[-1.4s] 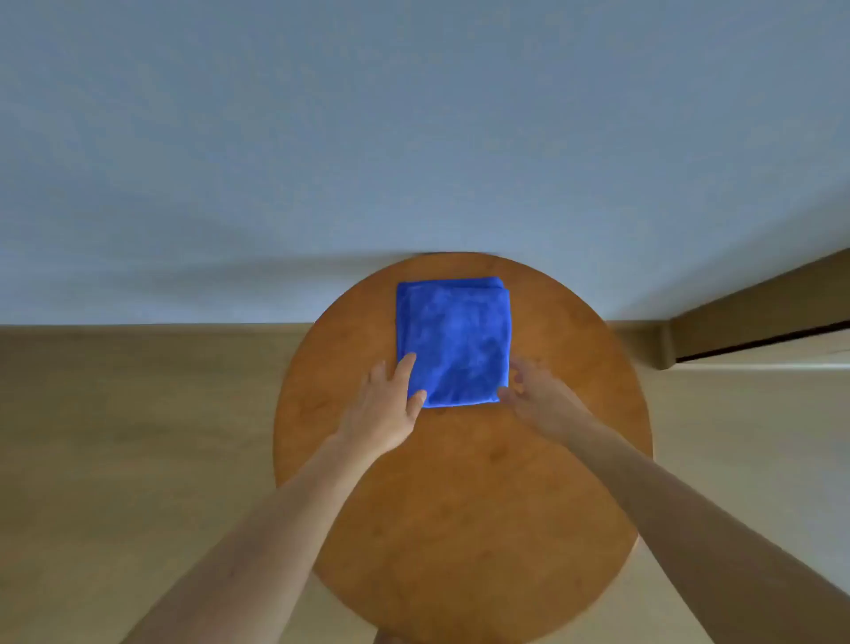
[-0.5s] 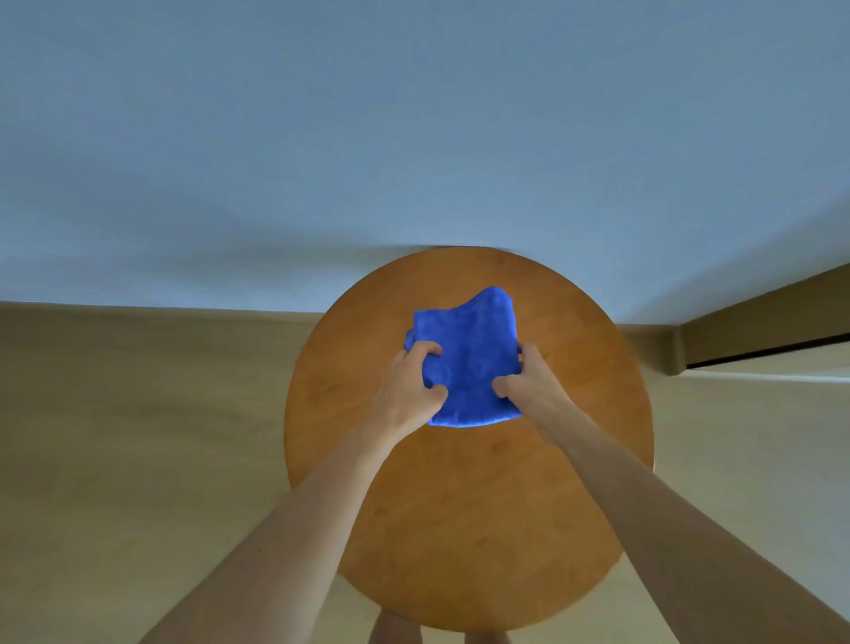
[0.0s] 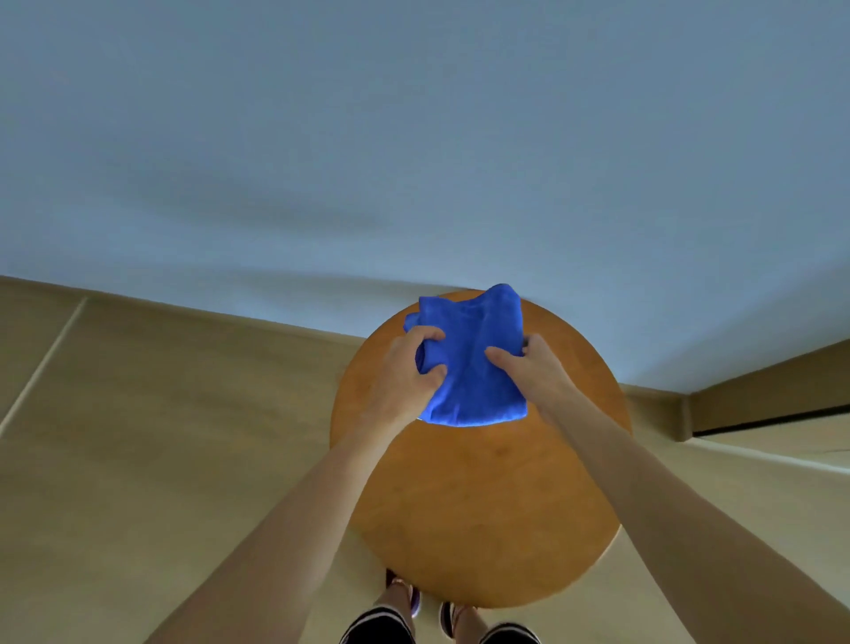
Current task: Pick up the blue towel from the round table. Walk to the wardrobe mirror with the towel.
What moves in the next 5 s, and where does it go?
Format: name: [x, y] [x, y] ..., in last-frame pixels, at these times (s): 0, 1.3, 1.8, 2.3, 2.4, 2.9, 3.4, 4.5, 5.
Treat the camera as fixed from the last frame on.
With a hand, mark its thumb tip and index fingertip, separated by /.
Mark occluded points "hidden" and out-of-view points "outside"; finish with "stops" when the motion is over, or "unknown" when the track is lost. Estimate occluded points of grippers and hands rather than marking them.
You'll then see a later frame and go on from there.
blue towel: [469, 359] outside outside outside outside outside outside outside outside
left hand: [439, 369]/[444, 340] outside outside outside outside outside outside outside outside
right hand: [488, 350]/[507, 347] outside outside outside outside outside outside outside outside

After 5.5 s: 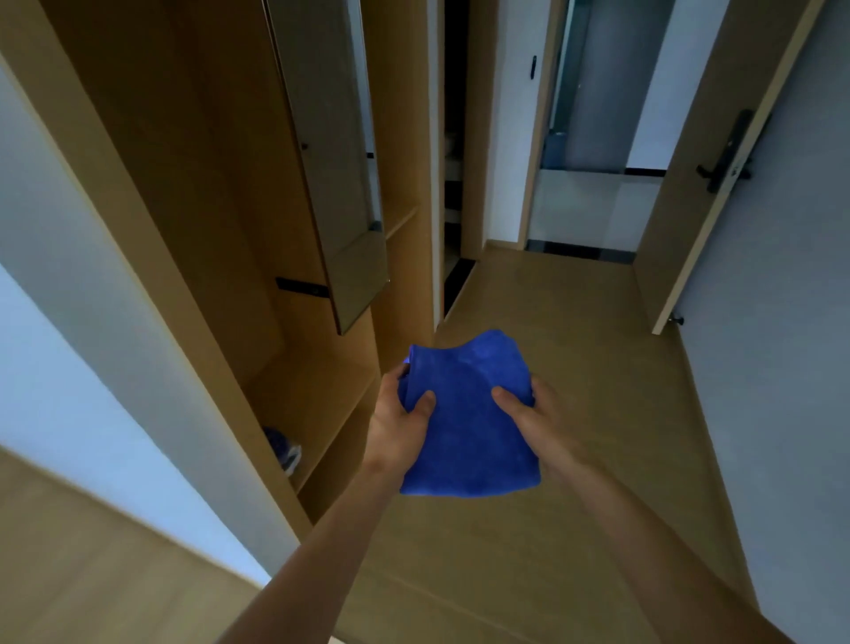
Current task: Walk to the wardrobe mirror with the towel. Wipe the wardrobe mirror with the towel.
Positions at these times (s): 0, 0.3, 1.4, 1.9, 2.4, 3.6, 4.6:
blue towel: [469, 418] [490, 363] [425, 248] [436, 208] [424, 173] [418, 138] [398, 112]
left hand: [429, 386]/[409, 362] [453, 338]/[432, 322] [397, 235]/[382, 226] [422, 201]/[391, 190] [404, 168]/[383, 152] [400, 119]/[374, 101] [381, 102]/[367, 95]
right hand: [495, 382]/[498, 383] [513, 332]/[516, 333] [434, 227]/[435, 229] [441, 188]/[443, 188] [430, 148]/[425, 136] [407, 113]/[401, 101] [391, 86]/[387, 63]

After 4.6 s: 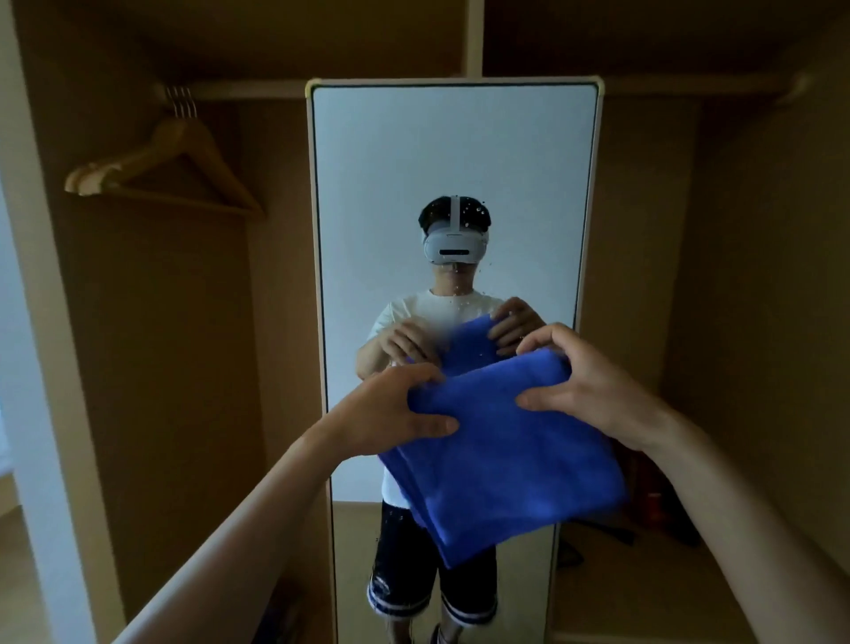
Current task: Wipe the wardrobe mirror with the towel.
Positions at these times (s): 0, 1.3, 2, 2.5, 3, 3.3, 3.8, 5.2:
blue towel: [502, 451] [517, 444] [523, 415] [520, 420] [486, 402] [451, 366] [401, 288] [397, 156]
left hand: [458, 417]/[452, 394] [452, 385]/[460, 354] [533, 373]/[477, 347] [509, 350]/[512, 338] [472, 311]/[462, 320] [429, 268]/[439, 283] [350, 203]/[376, 224] [320, 190]/[301, 125]
right hand: [511, 397]/[515, 353] [548, 350]/[526, 361] [524, 356]/[502, 342] [503, 347]/[491, 345] [470, 335]/[475, 320] [436, 312]/[438, 293] [382, 242]/[384, 218] [380, 193]/[338, 136]

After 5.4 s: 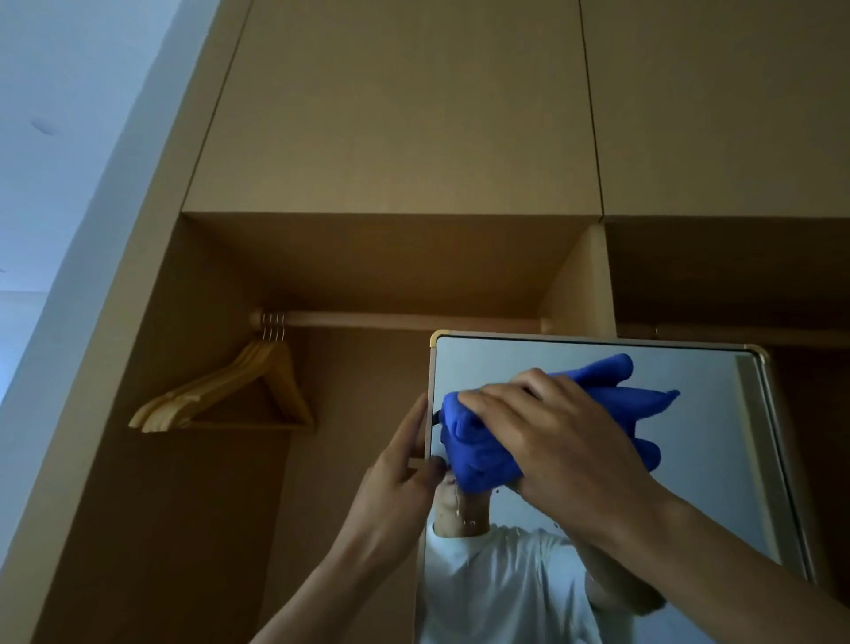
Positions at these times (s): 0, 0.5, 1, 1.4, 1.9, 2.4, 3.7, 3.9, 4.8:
blue towel: [545, 428] [529, 416] [529, 401] [526, 363] [545, 376] [572, 385] [634, 386] [650, 468] [704, 431]
left hand: [440, 457]/[440, 382] [418, 446]/[433, 398] [412, 449]/[434, 401] [405, 447]/[433, 407] [411, 447]/[432, 407] [438, 452]/[433, 400] [450, 451]/[423, 400] [454, 453]/[421, 402] [483, 510]/[424, 441]
right hand: [511, 458]/[470, 400] [489, 440]/[451, 400] [495, 422]/[450, 384] [492, 359]/[451, 329] [509, 381]/[462, 345] [530, 380]/[489, 348] [585, 378]/[565, 355] [606, 494]/[568, 460] [676, 422]/[648, 392]

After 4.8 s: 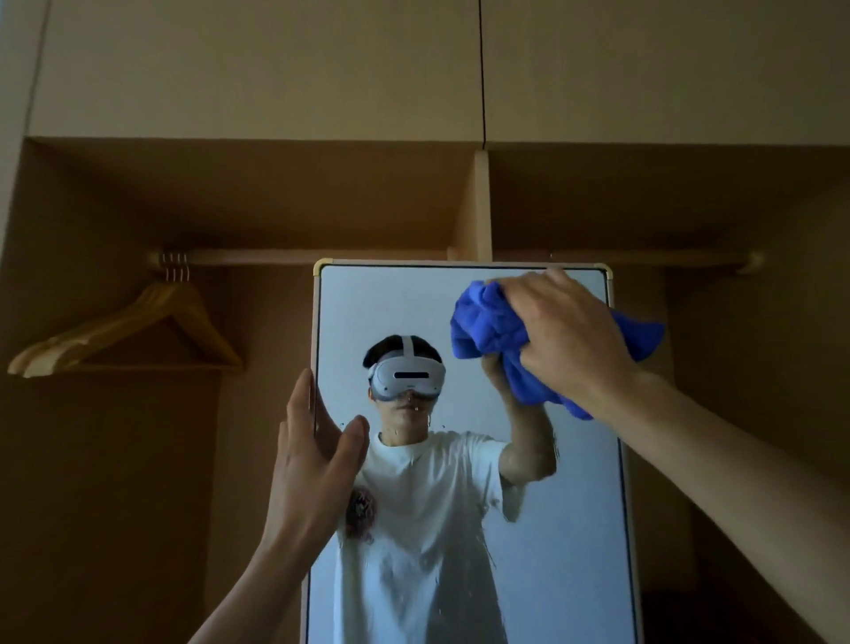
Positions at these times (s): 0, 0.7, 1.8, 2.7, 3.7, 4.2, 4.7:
blue towel: [545, 339] [582, 389] [620, 376] [637, 404] [588, 343] [517, 338] [365, 337]
left hand: [360, 418]/[307, 365] [365, 402]/[309, 369] [381, 393]/[308, 368] [398, 392]/[310, 370] [340, 363]/[310, 349] [322, 371]/[329, 357] [289, 350]/[344, 395]
right hand: [526, 333]/[503, 309] [553, 404]/[525, 377] [599, 368]/[567, 342] [610, 392]/[602, 354] [583, 302]/[619, 286] [513, 298]/[545, 282] [334, 307]/[359, 277]

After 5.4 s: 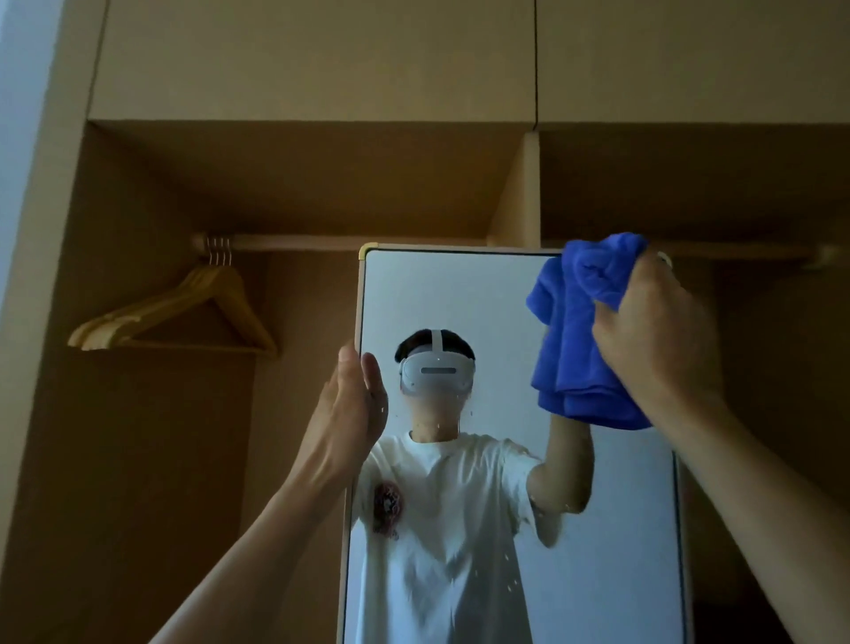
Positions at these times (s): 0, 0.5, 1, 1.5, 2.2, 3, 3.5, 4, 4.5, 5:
blue towel: [591, 332] [520, 349] [442, 386] [444, 417] [469, 420] [526, 508] [542, 487] [569, 419] [597, 386] [595, 415]
right hand: [598, 294]/[622, 272] [511, 312]/[526, 282] [413, 401]/[376, 375] [425, 412]/[389, 391] [448, 421]/[413, 401] [502, 505]/[459, 498] [515, 520]/[469, 470] [565, 439]/[522, 385] [581, 383]/[556, 325] [589, 425]/[540, 374]

